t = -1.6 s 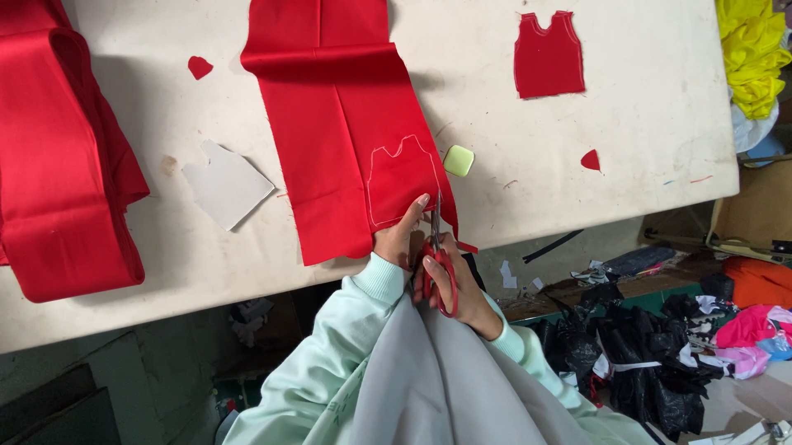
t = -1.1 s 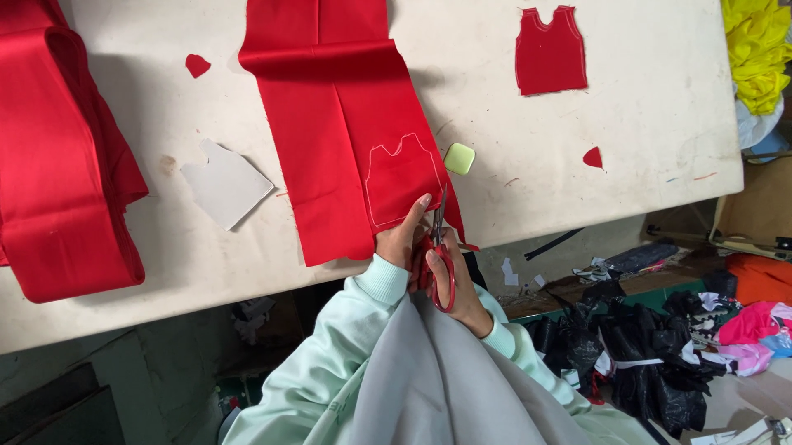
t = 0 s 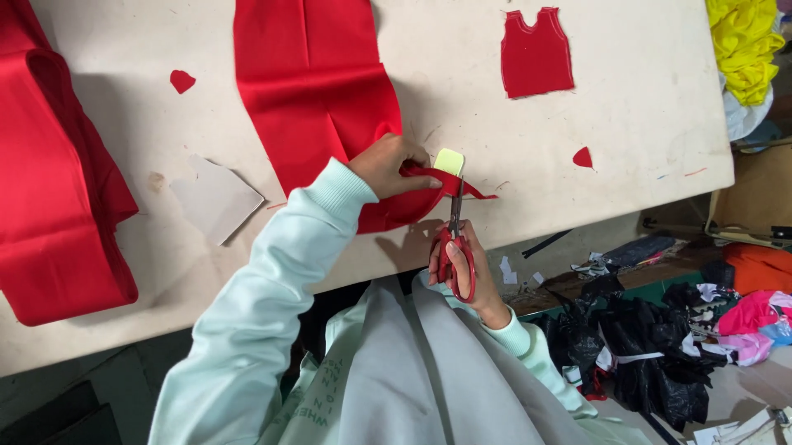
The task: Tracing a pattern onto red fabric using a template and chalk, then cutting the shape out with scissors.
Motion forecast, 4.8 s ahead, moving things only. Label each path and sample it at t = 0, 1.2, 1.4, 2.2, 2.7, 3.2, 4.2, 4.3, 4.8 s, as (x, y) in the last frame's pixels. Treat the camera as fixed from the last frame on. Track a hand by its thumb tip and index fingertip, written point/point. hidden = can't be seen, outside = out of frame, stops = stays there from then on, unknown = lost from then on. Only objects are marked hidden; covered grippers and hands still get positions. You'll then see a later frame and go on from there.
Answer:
red fabric strip with chalk outline: (324, 114) (332, 128) (332, 128) (335, 129) (334, 129) (337, 132) (334, 139) (336, 140) (327, 125)
red-handled scissors: (454, 235) (430, 237) (431, 240) (428, 232) (428, 233) (458, 255) (502, 281) (482, 223) (401, 103)
left hand: (436, 184)/(427, 180) (422, 194)/(415, 194) (422, 191)/(413, 192) (425, 184)/(419, 186) (422, 185)/(415, 185) (427, 297)/(431, 271) (383, 244)/(373, 221) (372, 254)/(367, 226) (337, 227)/(255, 223)
right hand: (450, 242)/(437, 233) (422, 248)/(414, 238) (419, 249)/(414, 241) (422, 238)/(413, 229) (422, 240)/(412, 238) (454, 261)/(444, 254) (538, 301)/(471, 290) (480, 231)/(457, 228) (364, 132)/(392, 99)

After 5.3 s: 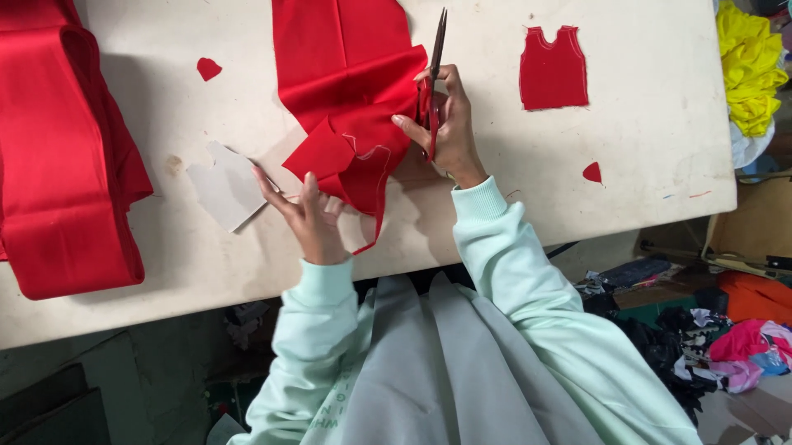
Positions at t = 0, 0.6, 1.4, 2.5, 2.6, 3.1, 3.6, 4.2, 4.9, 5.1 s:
red fabric strip with chalk outline: (348, 105) (348, 96) (344, 99) (349, 88) (349, 87) (354, 92) (356, 94) (354, 97) stops
red-handled scissors: (432, 84) (445, 85) (411, 70) (437, 24) (435, 29) (484, 89) (436, 254) (426, 225) stops
left hand: (313, 175)/(255, 167) (281, 178)/(247, 171) (316, 154)/(318, 164) (371, 173)/(358, 146) (372, 169)/(361, 147) (389, 187)/(368, 160) (408, 182)/(370, 148) (405, 187)/(359, 157) stops
right hand: (392, 115)/(424, 89) (401, 107)/(431, 81) (375, 101)/(401, 74) (393, 48)/(418, 24) (393, 52)/(418, 30) (457, 91)/(474, 82) (442, 259)/(412, 263) (416, 236)/(407, 231) stops

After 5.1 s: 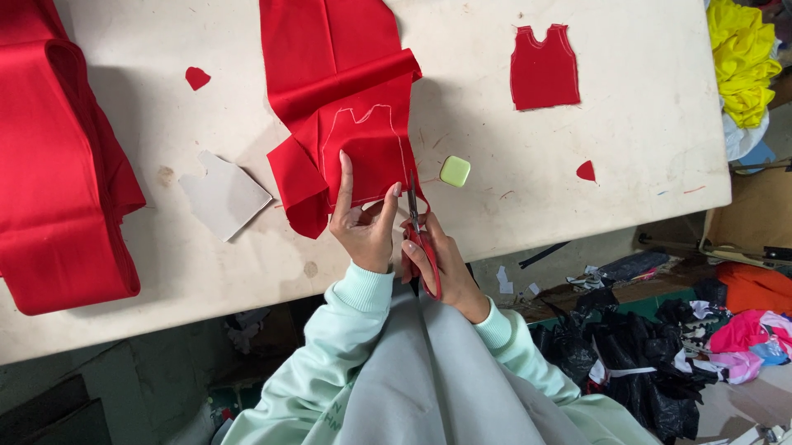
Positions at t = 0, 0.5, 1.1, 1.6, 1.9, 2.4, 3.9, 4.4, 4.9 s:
left hand: (396, 192)/(345, 166) (398, 196)/(346, 171) (395, 193)/(343, 166) (401, 193)/(365, 167) (401, 194)/(364, 168) (398, 193)/(367, 169) (400, 194)/(363, 170) (397, 194)/(361, 171) (402, 196)/(367, 168)

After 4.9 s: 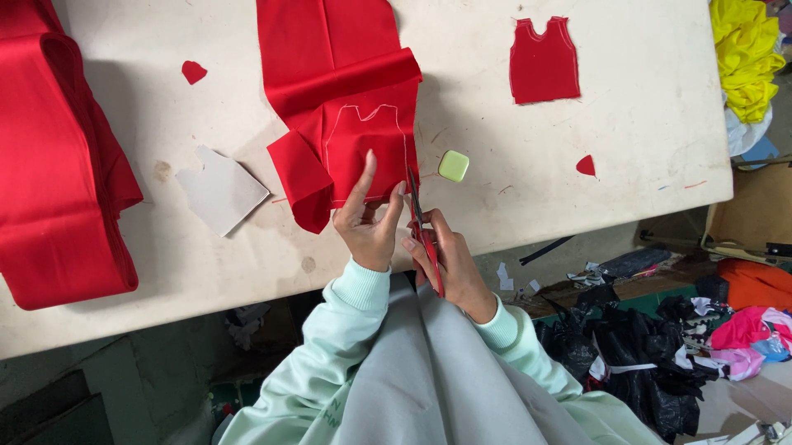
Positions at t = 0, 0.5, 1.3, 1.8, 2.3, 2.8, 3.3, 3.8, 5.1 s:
red-handled scissors: (420, 226) (420, 228) (421, 223) (425, 220) (427, 220) (429, 217) stops
right hand: (406, 239)/(408, 231) (406, 239)/(409, 234) (408, 234)/(408, 231) (409, 232)/(409, 228) (411, 230)/(412, 230) (415, 228)/(414, 225) (413, 228)/(413, 227) (415, 227)/(415, 226) (419, 221)/(414, 222)

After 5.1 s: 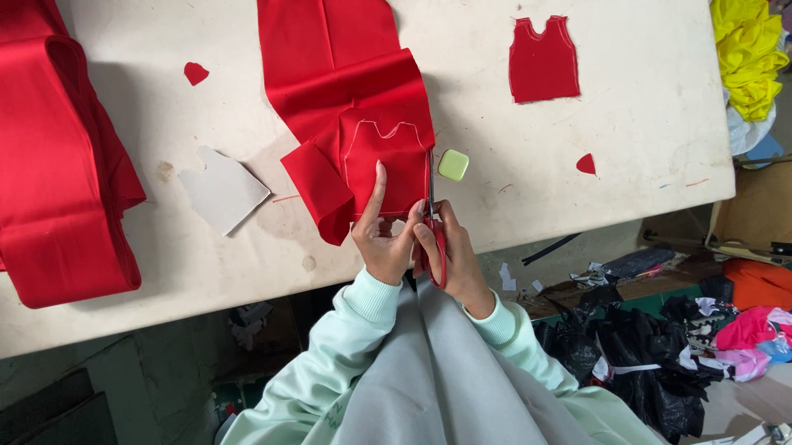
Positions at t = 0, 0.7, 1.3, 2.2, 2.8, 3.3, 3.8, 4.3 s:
left hand: (421, 207)/(381, 174) (424, 213)/(378, 173) (406, 220)/(369, 184) (397, 219)/(363, 187) (398, 220)/(360, 185) (401, 222)/(363, 186) (401, 222)/(363, 187) (401, 220)/(357, 184)
right hand: (418, 220)/(413, 221) (423, 220)/(416, 221) (425, 230)/(414, 233) (423, 236)/(415, 237) (427, 237)/(423, 237) (426, 233)/(420, 239) (423, 229)/(417, 240) (419, 227)/(416, 240)

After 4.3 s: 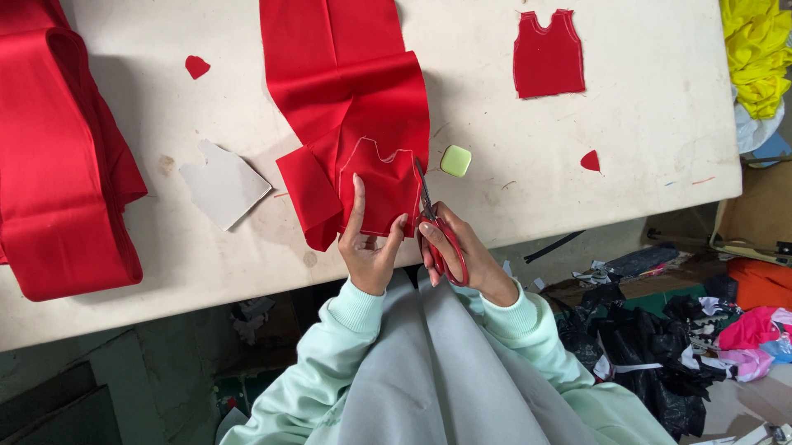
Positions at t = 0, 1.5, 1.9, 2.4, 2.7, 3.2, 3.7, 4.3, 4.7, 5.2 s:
left hand: (403, 215)/(360, 179) (402, 218)/(358, 182) (403, 219)/(359, 184) (397, 238)/(365, 200) (312, 191)/(268, 166) (351, 186)/(303, 131) (362, 196)/(346, 161) (371, 204)/(340, 159) stops
right hand: (421, 222)/(419, 235) (420, 211)/(415, 228) (419, 212)/(410, 225) (425, 206)/(417, 221) (433, 215)/(427, 227) (437, 218)/(428, 223) (432, 216)/(426, 225) (433, 213)/(423, 222) stops

